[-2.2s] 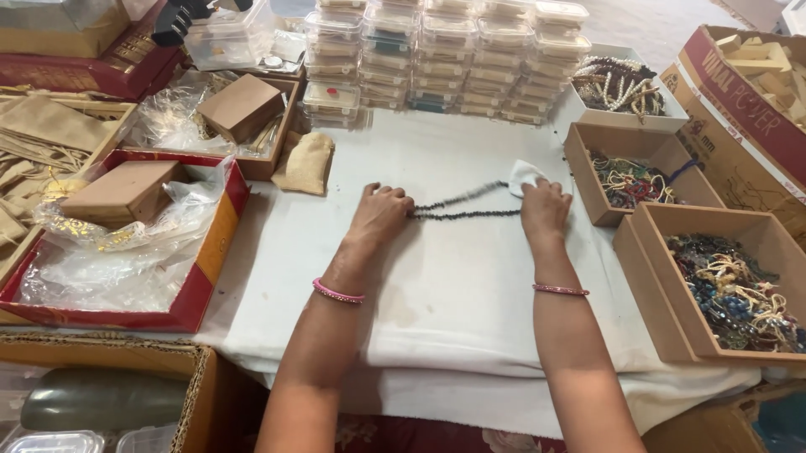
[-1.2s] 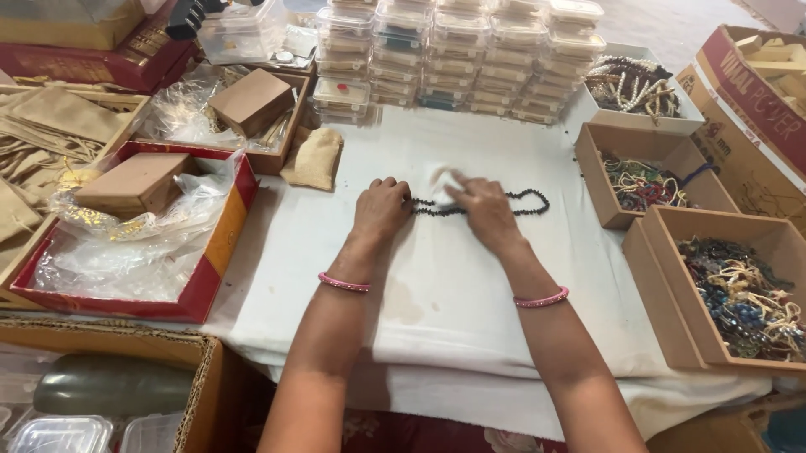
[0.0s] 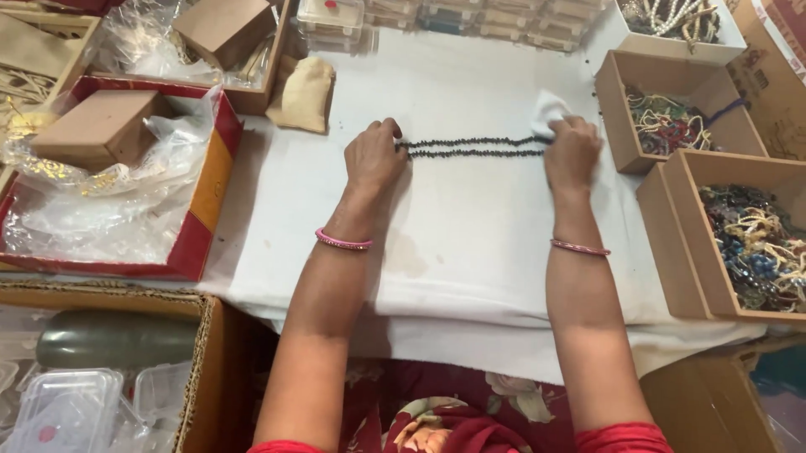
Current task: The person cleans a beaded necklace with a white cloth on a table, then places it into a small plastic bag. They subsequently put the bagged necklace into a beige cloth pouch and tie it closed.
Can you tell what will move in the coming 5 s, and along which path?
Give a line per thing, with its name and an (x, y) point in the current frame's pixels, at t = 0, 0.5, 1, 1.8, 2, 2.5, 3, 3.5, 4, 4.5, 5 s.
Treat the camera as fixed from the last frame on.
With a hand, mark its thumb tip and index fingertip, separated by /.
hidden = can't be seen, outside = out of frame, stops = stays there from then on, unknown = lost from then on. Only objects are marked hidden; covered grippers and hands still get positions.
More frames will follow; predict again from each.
dark beaded necklace: (474, 147) (467, 147) (496, 149) (466, 140) (466, 140) (460, 140) (457, 141) (424, 140) (439, 144) (460, 143) (459, 144)
white cleaning cloth: (549, 113) (524, 119) (423, 159) (603, 142) (603, 142) (603, 142) (585, 128) (454, 135) (442, 106) (586, 121) (597, 146)
left hand: (400, 148)/(397, 137) (402, 146)/(395, 141) (391, 142)/(389, 137) (392, 159)/(392, 147) (392, 146)/(391, 139) (379, 105)/(380, 103) (385, 138)/(379, 130) (379, 139)/(379, 134) (392, 141)/(380, 138) (387, 142)/(388, 134) (414, 122)/(417, 122)
right hand: (563, 139)/(549, 125) (538, 139)/(521, 129) (442, 174)/(428, 165) (548, 143)/(526, 136) (546, 145)/(533, 139) (546, 132)/(551, 118) (562, 143)/(574, 124) (481, 148)/(461, 139) (455, 140)/(441, 123) (577, 145)/(579, 131) (446, 151)/(446, 132)

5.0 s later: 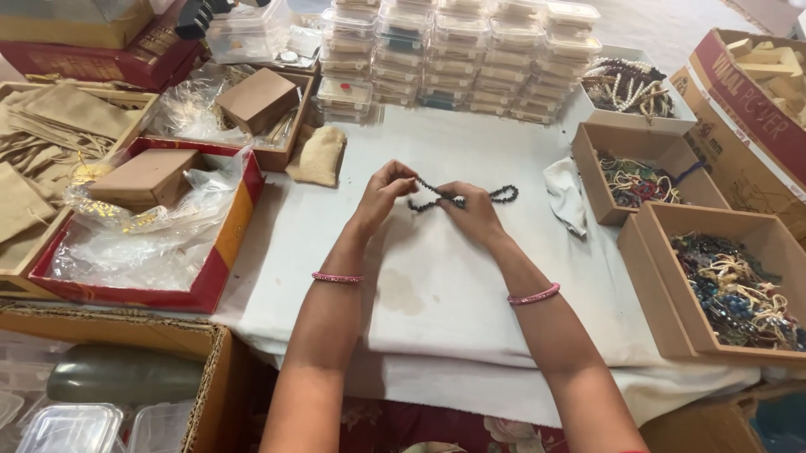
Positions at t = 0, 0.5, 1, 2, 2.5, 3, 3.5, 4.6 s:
dark beaded necklace: (450, 198) (433, 201) (429, 211) (429, 205) (411, 185) (433, 202) (417, 182) (427, 201)
left hand: (411, 179)/(413, 179) (400, 157)/(419, 154) (429, 181)/(436, 202) (424, 193)/(432, 197) (409, 189)/(408, 160) (435, 195)/(439, 199) (418, 192)/(425, 167) (426, 205)/(426, 200)
right hand: (439, 204)/(438, 188) (433, 207)/(444, 203) (441, 192)/(447, 183) (436, 190)/(444, 182) (425, 209)/(421, 202) (444, 190)/(449, 191) (426, 213)/(427, 197) (432, 204)/(435, 192)

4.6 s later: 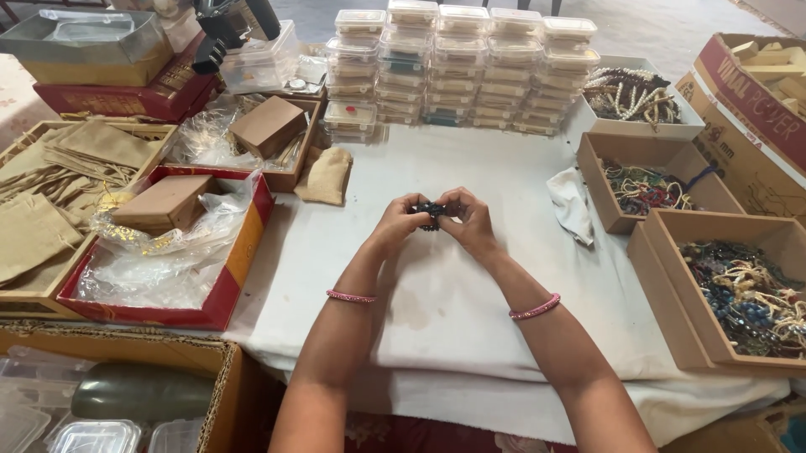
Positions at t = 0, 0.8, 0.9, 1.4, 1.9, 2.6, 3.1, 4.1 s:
dark beaded necklace: (431, 214) (441, 221) (443, 217) (448, 214) (460, 208) stops
left hand: (430, 217)/(431, 213) (440, 230)/(436, 216) (441, 229)/(436, 218) (448, 226)/(448, 205) (445, 208)/(443, 185) (242, 163)/(236, 157) (213, 268)/(187, 263) (160, 253)/(156, 260)
right hand: (436, 216)/(438, 205) (467, 199)/(437, 211) (469, 198)/(440, 208) (467, 201)/(451, 202) (478, 188)/(457, 191) (471, 192)/(460, 198) (469, 188)/(460, 191) (468, 191)/(460, 192)

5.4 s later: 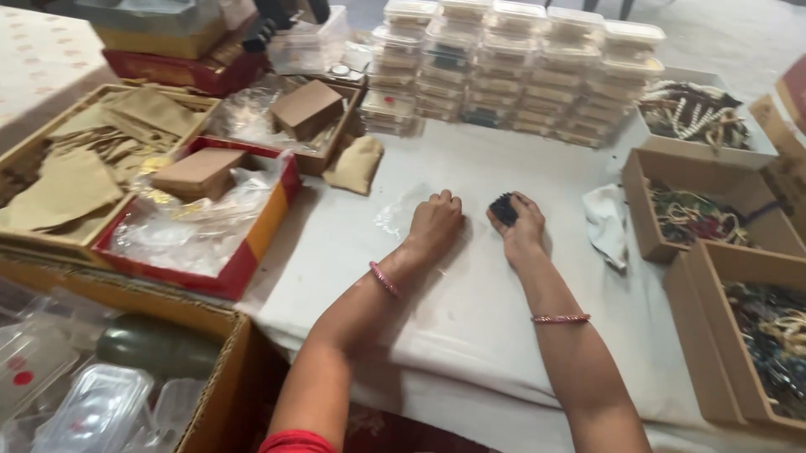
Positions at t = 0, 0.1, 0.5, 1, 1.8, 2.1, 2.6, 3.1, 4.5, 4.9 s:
dark beaded necklace: (504, 210) (503, 210) (498, 211) (478, 209) (459, 211) (448, 215) (464, 214) (470, 224) (469, 211) (466, 208)
small clear plastic bag: (405, 211) (407, 212) (417, 184) (428, 189) (424, 204) (418, 205) (466, 209) (473, 215) (491, 197) (491, 196)
left hand: (453, 211)/(453, 207) (480, 237)/(455, 219) (448, 219)/(439, 213) (459, 208)/(452, 207) (445, 185)/(446, 182) (444, 186)/(449, 190) (482, 215)/(479, 186) (473, 196)/(469, 194) (465, 192)/(471, 195) (468, 200)/(463, 179)
right hand: (515, 198)/(514, 193) (514, 198)/(514, 193) (508, 198)/(506, 194) (493, 194)/(482, 189) (458, 220)/(469, 202) (453, 243)/(447, 221) (483, 204)/(482, 200) (478, 216)/(483, 214) (512, 191)/(518, 177) (514, 200)/(511, 190)

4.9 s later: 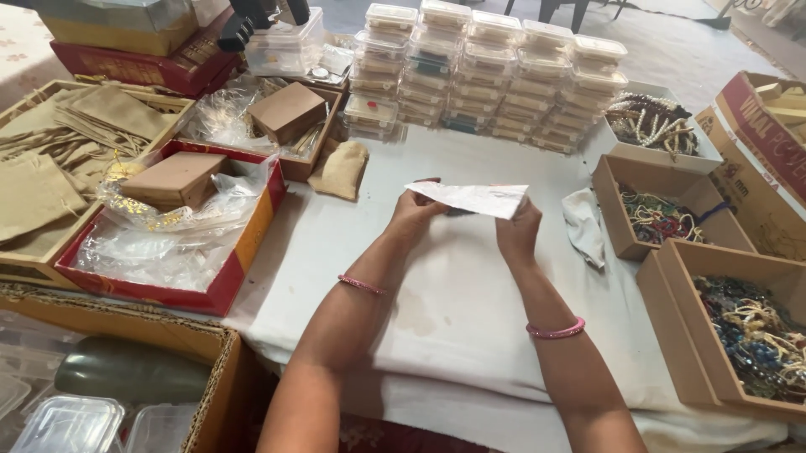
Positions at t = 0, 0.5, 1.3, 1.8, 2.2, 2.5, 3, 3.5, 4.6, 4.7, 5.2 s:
dark beaded necklace: (446, 210) (451, 205) (441, 223) (438, 223) (433, 204) (429, 198) (469, 219) (459, 225) (460, 217) (453, 222) (457, 224)
small clear plastic bag: (470, 199) (476, 197) (473, 222) (474, 221) (469, 200) (467, 183) (473, 210) (458, 211) (461, 203) (455, 207) (466, 212)
left hand: (448, 203)/(440, 182) (452, 207)/(447, 188) (443, 206)/(446, 200) (441, 207)/(449, 204) (427, 195)/(433, 195) (423, 192)/(425, 187) (442, 208)/(455, 182) (463, 228)/(455, 187) (459, 228)/(456, 203) (454, 231)/(455, 211) (456, 229)/(453, 211)
right hand: (492, 202)/(489, 193) (489, 196)/(488, 192) (487, 213)/(486, 206) (495, 214)/(487, 210) (509, 198)/(497, 183) (513, 199)/(506, 176) (481, 198)/(483, 197) (469, 204)/(474, 204) stops

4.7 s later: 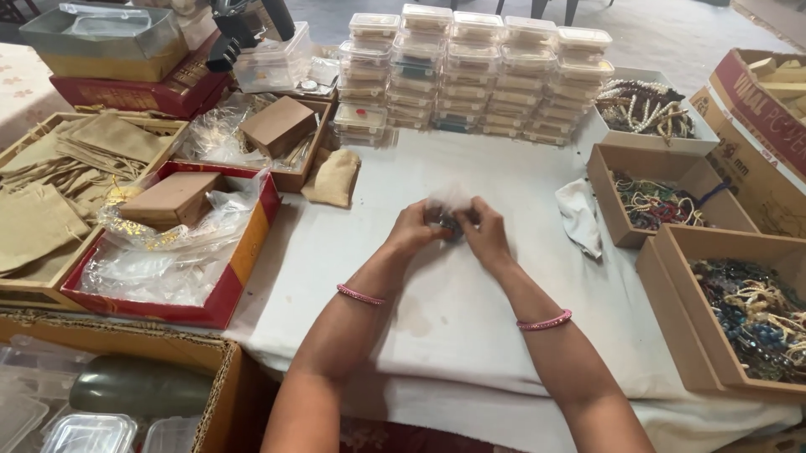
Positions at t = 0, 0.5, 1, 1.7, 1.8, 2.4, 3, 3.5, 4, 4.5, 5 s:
small clear plastic bag: (450, 209) (461, 213) (461, 199) (446, 188) (441, 183) (452, 192) (454, 212) (483, 191) (490, 201) stops
left hand: (451, 233)/(451, 212) (451, 230)/(448, 213) (449, 216)/(450, 216) (452, 222)/(450, 194) (448, 216)/(443, 186) (451, 224)/(450, 207) (448, 205)/(451, 206) (455, 220)/(455, 213) (457, 223)/(458, 213) (454, 217)/(457, 216) (456, 229)/(456, 223)
right hand: (461, 208)/(468, 208) (462, 206)/(465, 208) (464, 211)/(464, 212) (460, 214)/(460, 205) (456, 224)/(456, 210) (459, 213)/(455, 214) (451, 219)/(449, 215) (477, 196)/(467, 207) (494, 190)/(483, 191) (472, 204)/(470, 199) (470, 201)/(466, 203)

